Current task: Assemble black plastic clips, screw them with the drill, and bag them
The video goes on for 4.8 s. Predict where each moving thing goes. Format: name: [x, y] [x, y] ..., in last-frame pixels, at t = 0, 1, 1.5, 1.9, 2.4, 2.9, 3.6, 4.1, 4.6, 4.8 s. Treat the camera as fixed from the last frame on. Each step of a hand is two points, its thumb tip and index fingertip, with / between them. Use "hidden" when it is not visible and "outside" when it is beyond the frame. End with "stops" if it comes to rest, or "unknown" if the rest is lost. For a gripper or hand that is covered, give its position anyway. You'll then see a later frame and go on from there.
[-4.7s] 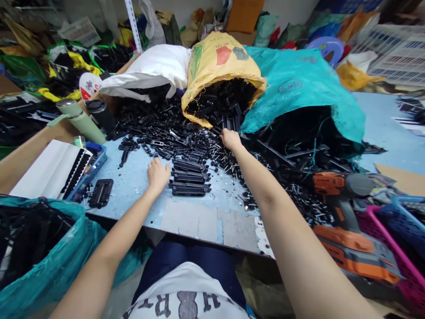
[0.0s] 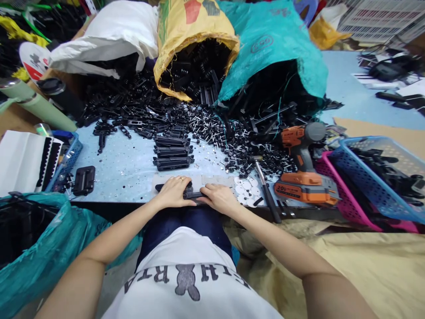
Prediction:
black plastic clip body: [184, 188] [189, 185] [189, 185] [190, 186] [193, 187] [192, 188] [185, 190] [193, 189] [202, 224] [187, 189]
long black plastic strip: [201, 195] [217, 196] [217, 196] [217, 196] [217, 196] [217, 196] [217, 196] [208, 198] hidden hidden
left hand: [195, 202]/[191, 183] [202, 144]/[203, 143] [169, 180]/[169, 175] [171, 182]/[175, 178] [201, 199]/[201, 185] [198, 198]/[197, 190] [180, 195]/[179, 199] [196, 196]/[190, 187] [188, 239]/[202, 208] [194, 205]/[190, 179]
right hand: [198, 198]/[204, 194] [223, 173]/[220, 170] [218, 163]/[214, 159] [208, 183]/[206, 183] [205, 190]/[201, 185] [206, 195]/[200, 184] [173, 191]/[167, 183] [210, 202]/[222, 197] [200, 196]/[189, 187] [193, 159]/[192, 155]

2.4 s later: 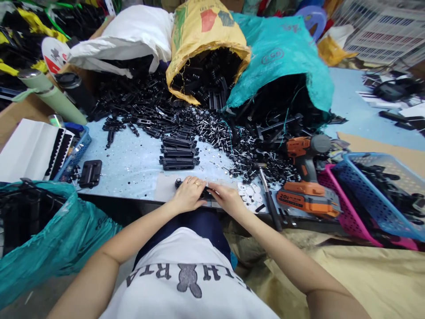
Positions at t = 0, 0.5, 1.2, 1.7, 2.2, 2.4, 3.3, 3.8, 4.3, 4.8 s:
black plastic clip body: [197, 189] [196, 190] [189, 191] [197, 191] [209, 224] [192, 189] [173, 170] stops
long black plastic strip: [221, 199] [221, 199] [221, 199] [213, 201] hidden hidden hidden hidden hidden hidden
black plastic clip body: hidden hidden hidden hidden hidden hidden hidden [219, 100] [224, 95] [203, 180]
black plastic clip lever: [110, 137] [110, 137] [110, 137] [110, 137] [110, 137] [110, 137] [110, 137] [110, 137] [119, 135] [173, 175]
left hand: [205, 201]/[206, 187] [202, 200]/[201, 192] [184, 195]/[182, 199] [200, 197]/[194, 189] [197, 237]/[210, 208] [199, 206]/[197, 180] [183, 177]/[183, 160] [138, 140]/[130, 132] [122, 136]/[119, 136] [170, 180]/[168, 184]
right hand: [210, 192]/[206, 187] [210, 197]/[205, 186] [178, 191]/[172, 183] [214, 204]/[226, 200] [207, 197]/[197, 187] [200, 161]/[200, 157] [191, 133]/[190, 126] [223, 107]/[224, 106] [221, 103]/[226, 103] [209, 185]/[211, 169]

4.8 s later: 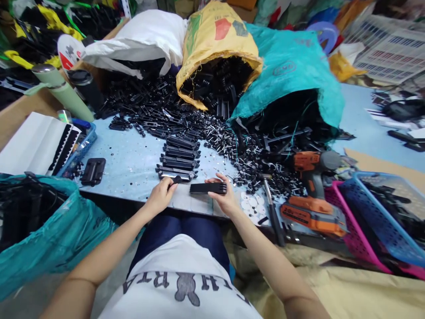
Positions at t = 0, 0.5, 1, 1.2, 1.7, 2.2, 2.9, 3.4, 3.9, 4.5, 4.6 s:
black plastic clip body: [208, 188] [201, 196] [200, 188] [200, 183] [198, 185] [194, 183] [196, 193] [190, 191] [187, 194] [196, 193] [196, 193]
black plastic clip lever: [177, 180] [188, 189] [190, 188] [190, 185] hidden hidden hidden hidden hidden [181, 201] [181, 201]
long black plastic strip: hidden hidden hidden hidden hidden hidden [244, 126] [210, 206] [211, 201] [230, 209] [230, 209]
left hand: [174, 185]/[172, 189] [189, 195]/[189, 183] [189, 194]/[193, 181] [190, 192]/[194, 178] [190, 190]/[194, 175] [186, 187]/[189, 175] [190, 191]/[199, 188] [198, 200]/[201, 189] [201, 206]/[196, 193] [211, 146]/[212, 147] [210, 146]/[211, 148]
right hand: [213, 193]/[217, 177] [201, 188]/[196, 177] [200, 194]/[196, 175] [202, 193]/[198, 172] [195, 195]/[197, 173] [193, 193]/[191, 173] [243, 138]/[248, 134] [210, 209]/[214, 205] [209, 204]/[213, 199] [224, 195]/[223, 189] [230, 176]/[228, 172]

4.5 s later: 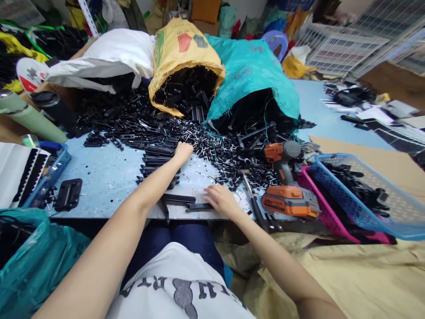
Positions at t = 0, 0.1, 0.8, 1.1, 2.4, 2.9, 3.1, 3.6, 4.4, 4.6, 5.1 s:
black plastic clip body: [179, 198] [179, 198] [178, 198] [179, 198] [175, 199] [177, 200] [178, 200] [175, 205] [183, 208] [183, 209] [173, 203]
black plastic clip lever: [165, 209] [165, 209] [165, 209] [165, 209] [165, 213] [168, 205] [168, 205] [168, 218] hidden hidden hidden
long black plastic strip: [203, 206] [203, 206] [203, 206] [203, 206] [203, 206] [203, 206] [203, 206] [203, 206] [208, 213] [208, 213] [188, 209]
left hand: [189, 150]/[190, 151] [187, 150]/[190, 151] [156, 193]/[160, 195] [155, 192]/[162, 194] [164, 202]/[161, 196] [170, 209]/[165, 213] [168, 209]/[164, 213] [169, 213]/[168, 206] [180, 197]/[171, 201] [179, 196]/[170, 201] [174, 197]/[166, 201]
right hand: [205, 195]/[205, 190] [209, 176]/[208, 172] [203, 170]/[200, 168] [197, 195]/[193, 194] [165, 204]/[157, 194] [173, 201]/[159, 190] [172, 202]/[160, 192] [187, 211]/[180, 200] [185, 217]/[186, 195] [186, 215]/[184, 200] [186, 216]/[196, 206]

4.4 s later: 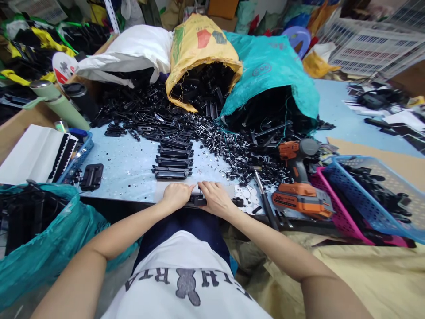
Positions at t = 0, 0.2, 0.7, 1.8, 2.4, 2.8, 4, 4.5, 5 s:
orange and grey cordless drill: [298, 173] [298, 173] [298, 173] [289, 175] [219, 138] [176, 115] [171, 145] [163, 159] [189, 145]
black plastic clip body: [196, 198] [196, 198] [188, 192] [168, 190] stops
long black plastic strip: [222, 202] [222, 202] [203, 196] hidden hidden hidden hidden hidden hidden
left hand: [194, 187]/[184, 191] [193, 186]/[183, 191] [189, 186]/[180, 190] [190, 157]/[177, 148] [195, 164]/[185, 148] [196, 164]/[185, 148] [193, 179]/[182, 162] [192, 179]/[182, 163] [188, 174]/[180, 160]
right hand: [197, 206]/[199, 186] [199, 205]/[197, 191] [200, 204]/[209, 196] [273, 155]/[282, 167] unknown

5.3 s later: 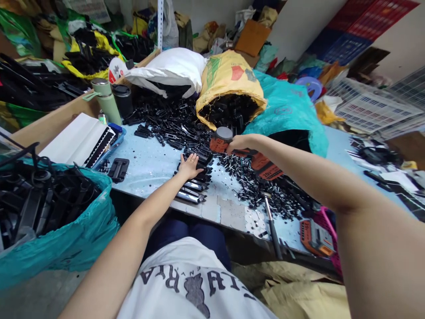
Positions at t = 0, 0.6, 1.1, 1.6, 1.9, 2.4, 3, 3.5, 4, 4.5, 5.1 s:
orange and grey cordless drill: [243, 152] [243, 157] [243, 168] [241, 180] [245, 186] [278, 196] [310, 206] [321, 225] [321, 225] hidden hidden
black knotted power cable: [37, 165] [37, 165] [37, 165] [37, 165] [37, 165] [37, 165] [37, 165] [37, 165] [10, 173] outside [83, 202]
left hand: [203, 168]/[200, 157] [201, 167]/[200, 157] [209, 196]/[201, 177] [202, 204]/[200, 183] [202, 204]/[200, 184] [201, 203]/[200, 183] [204, 204]/[202, 183] [155, 218]/[155, 206] outside unknown
right hand: [227, 155]/[231, 154] [230, 163]/[230, 162] [232, 175]/[232, 175] [230, 188]/[230, 187] [230, 193]/[231, 190] unknown

